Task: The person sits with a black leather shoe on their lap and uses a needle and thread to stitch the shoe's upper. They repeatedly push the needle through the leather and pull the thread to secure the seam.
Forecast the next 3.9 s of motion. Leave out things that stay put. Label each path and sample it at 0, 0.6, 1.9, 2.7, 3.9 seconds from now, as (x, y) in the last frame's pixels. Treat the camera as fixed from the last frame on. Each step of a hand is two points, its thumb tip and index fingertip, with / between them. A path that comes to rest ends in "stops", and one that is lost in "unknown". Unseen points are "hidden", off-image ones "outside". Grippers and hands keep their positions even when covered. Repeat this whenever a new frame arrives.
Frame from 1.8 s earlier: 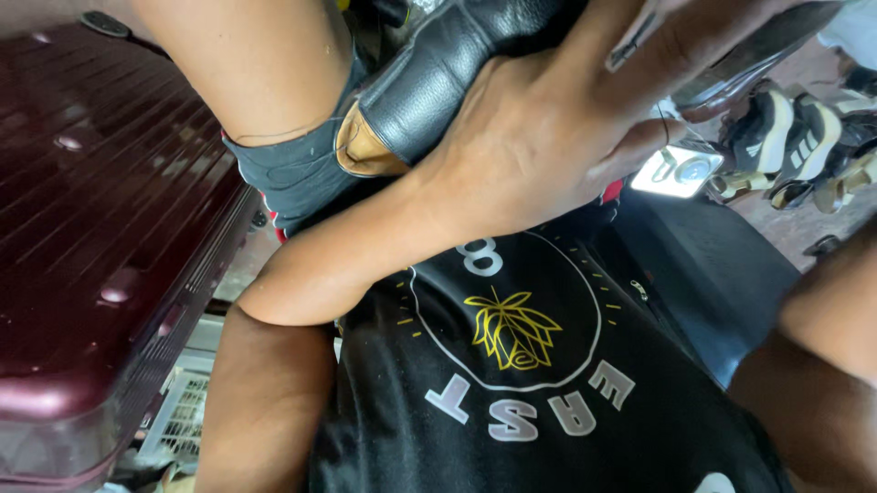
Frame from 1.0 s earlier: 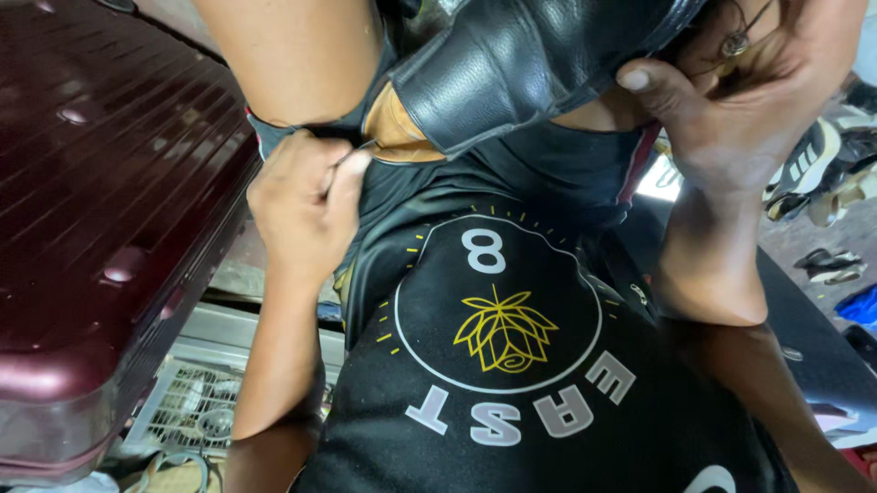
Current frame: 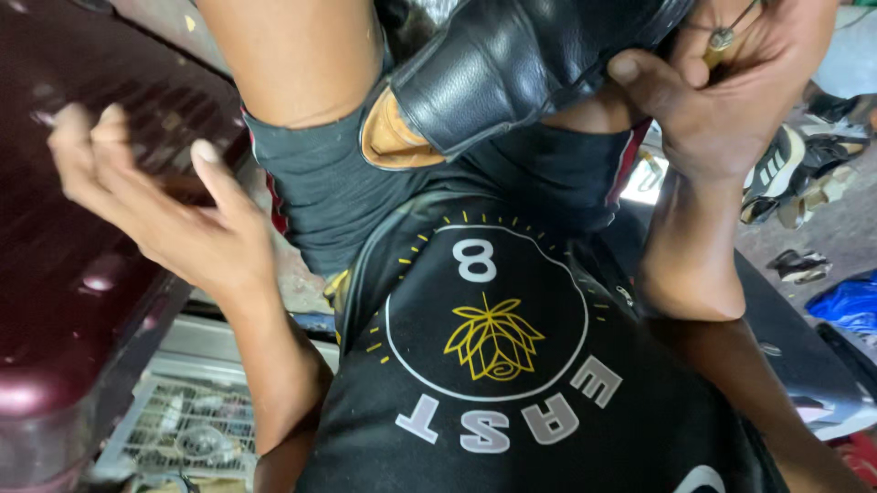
black leather shoe: (514, 68) (493, 64) (539, 50) (572, 4) (617, 3)
stitching awl with yellowish handle: (721, 40) (720, 120) hidden (673, 85) (682, 62)
black thread: (733, 16) (680, 83) (324, 97) outside outside
left hand: (235, 157)/(166, 125) (383, 124)/(349, 175) (442, 142)/(339, 60) (566, 83)/outside (635, 65)/outside
right hand: (628, 58)/outside (634, 145)/(746, 20) (811, 3)/(800, 7) (651, 65)/(644, 38) (673, 33)/(704, 19)

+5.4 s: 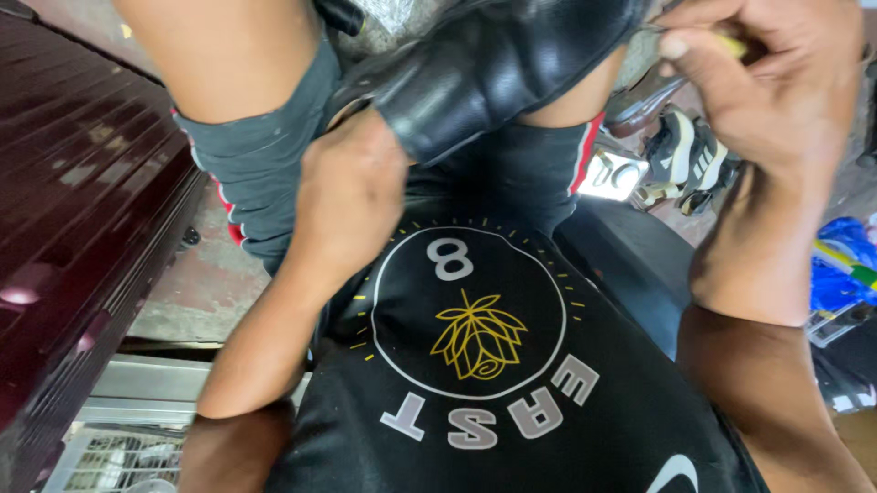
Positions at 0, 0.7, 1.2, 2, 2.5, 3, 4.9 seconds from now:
black leather shoe: (486, 68) (440, 71) (423, 84) (419, 94) (417, 98) (441, 89) (392, 90)
stitching awl with yellowish handle: (715, 41) (667, 75) (606, 87) (596, 90) (590, 91) hidden hidden
left hand: (398, 150)/(401, 143) (421, 118)/(439, 49) (409, 125)/(428, 63) (393, 121)/(414, 87) (352, 144)/(373, 126) (339, 159)/(362, 140) (596, 146)/(690, 55)
right hand: (683, 39)/(682, 42) (630, 82)/(628, 74) (588, 102)/(631, 80) unknown

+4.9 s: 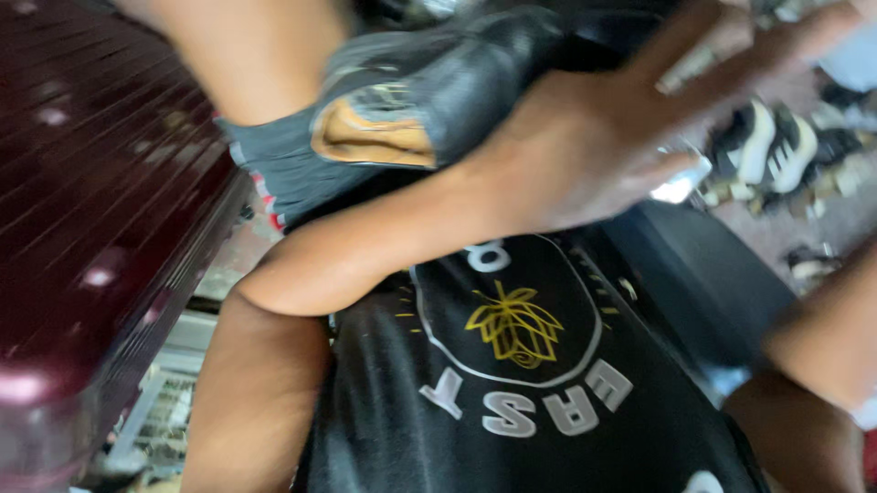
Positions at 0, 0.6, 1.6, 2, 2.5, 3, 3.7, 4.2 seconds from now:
black leather shoe: (438, 85) (527, 71) (518, 81) (517, 84) (523, 76) (518, 76) (503, 66) (527, 70)
stitching awl with yellowish handle: hidden hidden (719, 73) (713, 82) (710, 81) (717, 67) (743, 122) (830, 131)
black thread: hidden (737, 74) (739, 46) (339, 91) (261, 105) (698, 51) (694, 86) (691, 110)
left hand: (652, 143)/(764, 53) (387, 174)/(390, 125) (407, 167)/(399, 152) (371, 138)/(344, 125) (136, 132)/(129, 170) (414, 149)/(416, 113) (411, 117)/(409, 113) (421, 138)/(429, 106)

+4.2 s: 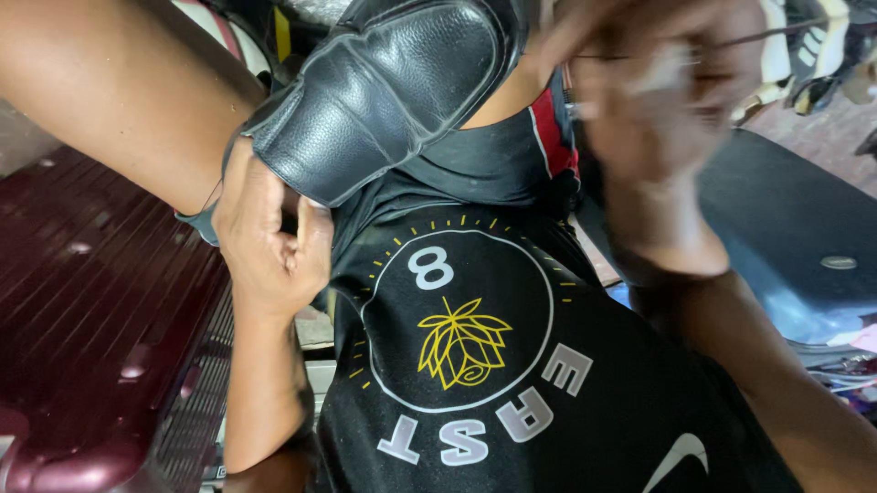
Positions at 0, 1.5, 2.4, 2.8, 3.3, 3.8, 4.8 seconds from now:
black leather shoe: (384, 96) (423, 49) (311, 55) (439, 35) (424, 20) (384, 67) (429, 65)
stitching awl with yellowish handle: (692, 55) (635, 10) (535, 119) (592, 57) (539, 34) outside (660, 15)
black thread: (603, 58) (92, 112) (92, 112) (92, 112) (92, 112) (206, 173) hidden
left hand: (306, 192)/(301, 163) (471, 87)/outside (381, 157)/outside (456, 101)/outside (473, 76)/outside (197, 173)/(173, 163) (229, 210)/(239, 214)
right hand: (599, 60)/(597, 70) outside (475, 86)/(420, 55) (570, 25)/(527, 24) (505, 33)/(528, 27) (559, 1)/outside (610, 17)/(616, 10)

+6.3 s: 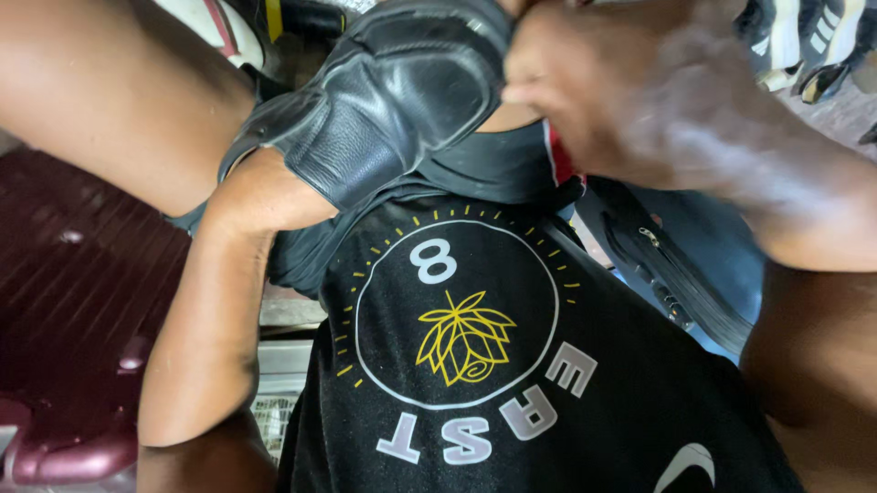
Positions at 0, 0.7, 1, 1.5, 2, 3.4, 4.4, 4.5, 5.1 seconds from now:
black leather shoe: (384, 103) (381, 105) (375, 101) (397, 102) (413, 92) (354, 116) (408, 111) (406, 102) (436, 86)
stitching awl with yellowish handle: hidden (586, 51) (605, 48) (629, 43) hidden hidden hidden (604, 73) (623, 40)
black thread: hidden hidden hidden (566, 51) (637, 77) hidden hidden hidden (542, 38)
left hand: (359, 146)/(374, 122) (345, 168)/(357, 151) (342, 170)/(352, 155) (313, 196)/(335, 163) (582, 95)/(634, 43) (565, 147)/(604, 54) (340, 194)/(326, 185) (328, 191)/(323, 192) (65, 236)/(82, 276)
right hand: (514, 86)/(516, 60) (554, 72)/(600, 17) (576, 76)/(607, 70) (611, 70)/(654, 45) (614, 95)/(683, 91) outside (519, 129)/(575, 9) (516, 107)/(577, 6) (538, 64)/outside

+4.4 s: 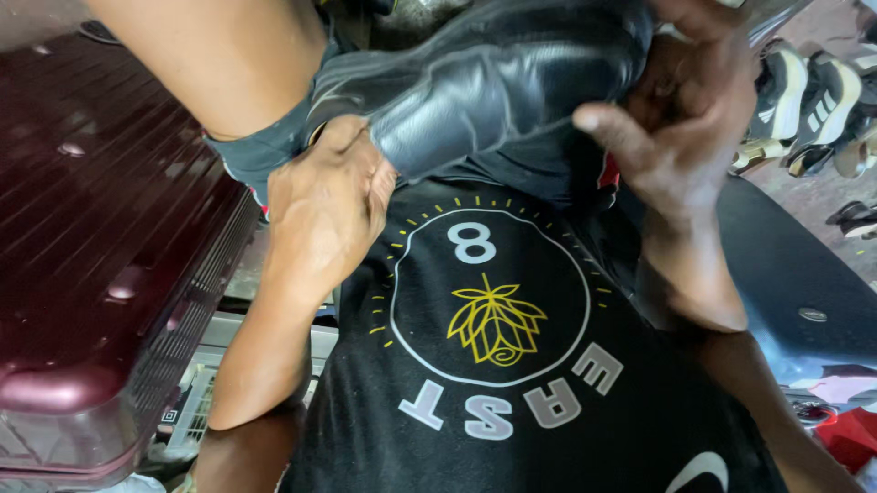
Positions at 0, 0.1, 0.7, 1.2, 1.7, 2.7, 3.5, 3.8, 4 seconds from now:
black leather shoe: (486, 85) (488, 76) (506, 71) (493, 71) (494, 66) (507, 59) (593, 46) (561, 86) (544, 112)
stitching awl with yellowish handle: hidden (684, 84) (705, 56) (693, 59) (704, 124) (709, 44) (731, 112) (671, 144) (615, 145)
black thread: hidden hidden (661, 24) hidden hidden hidden (294, 91) stops
left hand: (396, 157)/(383, 146) (390, 150)/(383, 150) (91, 150)/(100, 195) (406, 142)/(371, 157) (387, 124)/(342, 167) (394, 143)/(356, 168) (604, 100)/outside (567, 142)/outside (570, 156)/(585, 18)
right hand: (593, 123)/(671, 17) (590, 103)/(670, 15) (616, 66)/outside (606, 83)/outside (629, 163)/(689, 70) outside/(671, 49) (694, 74)/(683, 49) (633, 120)/(622, 95) (636, 140)/(617, 116)

